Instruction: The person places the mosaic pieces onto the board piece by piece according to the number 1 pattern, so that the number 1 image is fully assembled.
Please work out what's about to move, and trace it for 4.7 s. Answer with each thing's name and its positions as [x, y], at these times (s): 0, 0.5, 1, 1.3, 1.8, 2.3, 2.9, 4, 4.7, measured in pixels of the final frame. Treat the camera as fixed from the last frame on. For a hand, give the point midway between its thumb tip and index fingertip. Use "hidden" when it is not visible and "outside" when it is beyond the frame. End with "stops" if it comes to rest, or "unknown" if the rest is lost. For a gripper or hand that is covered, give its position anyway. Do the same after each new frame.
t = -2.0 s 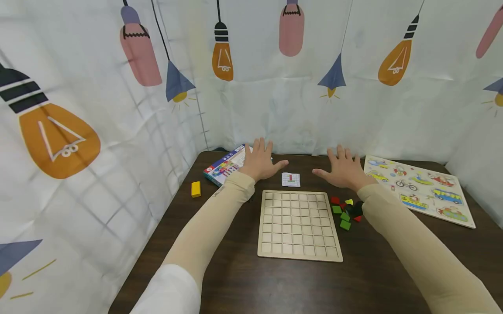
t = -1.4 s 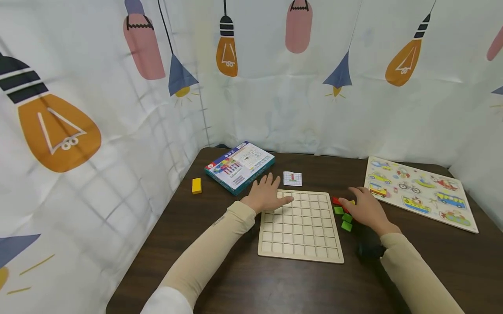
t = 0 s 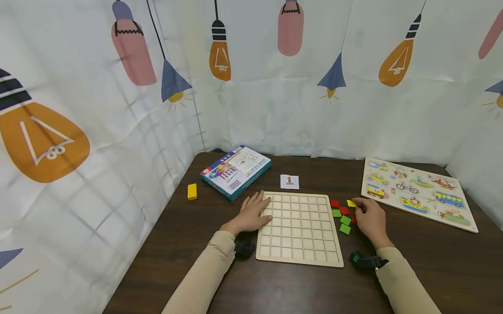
yellow triangular mosaic piece: [351, 203] [351, 203] [347, 197] [325, 200] [297, 204] [288, 204] stops
right hand: [351, 205] [347, 205] [343, 199] [321, 202] [291, 207] [282, 205] [280, 207] [281, 207] [322, 197]

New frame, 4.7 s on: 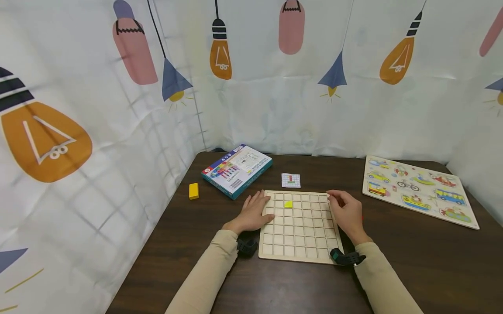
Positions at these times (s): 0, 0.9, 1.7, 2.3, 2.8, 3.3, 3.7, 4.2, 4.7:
red square mosaic piece: [336, 201] [336, 201] [337, 200] [339, 198] [343, 191] [326, 191] [312, 198] [303, 202] [300, 203]
right hand: [323, 196] [335, 202] [335, 201] [336, 200] [340, 192] [322, 194] [306, 201] [298, 204] [294, 205]

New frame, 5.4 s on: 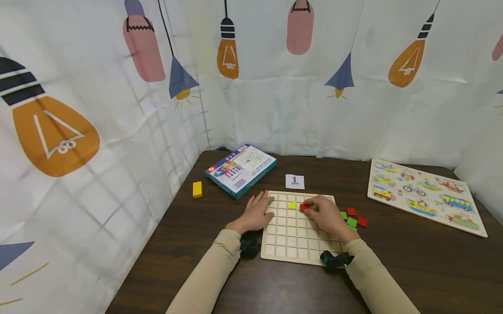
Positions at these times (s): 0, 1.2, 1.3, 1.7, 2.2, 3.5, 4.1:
right hand: [298, 209] [294, 207] [295, 207] [295, 207] [295, 207] [313, 209] [340, 207]

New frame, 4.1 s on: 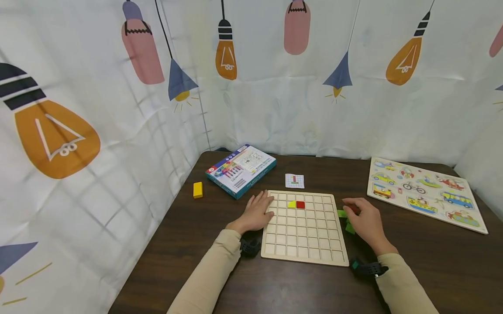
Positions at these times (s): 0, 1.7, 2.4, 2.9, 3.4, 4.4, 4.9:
red square mosaic piece: hidden [351, 208] [352, 203] [337, 203] [322, 207] [303, 212] [301, 213]
right hand: [339, 206] [349, 212] [350, 205] [333, 207] [317, 209] [297, 214] [295, 215]

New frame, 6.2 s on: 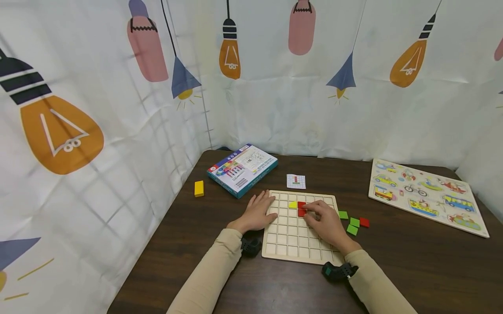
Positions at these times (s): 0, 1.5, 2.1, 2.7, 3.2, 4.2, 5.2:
red square mosaic piece: [365, 222] [365, 222] [365, 222] [365, 222] [364, 219] [352, 209] [322, 217]
right hand: [297, 213] [346, 207] [362, 215] [361, 224] [360, 223] [347, 212] [316, 221]

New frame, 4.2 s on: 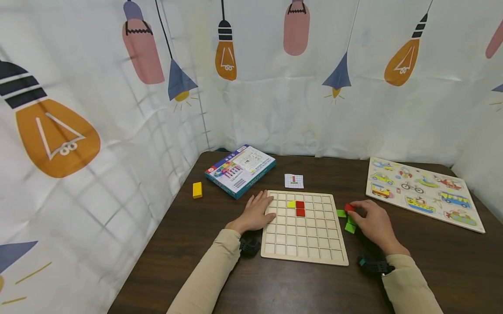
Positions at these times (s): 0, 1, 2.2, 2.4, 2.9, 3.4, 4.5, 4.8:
red square mosaic piece: [349, 208] [320, 215] [303, 221] stops
right hand: [345, 210] [314, 220] [296, 224] [294, 224] [294, 223] [294, 223] [321, 209] [333, 206]

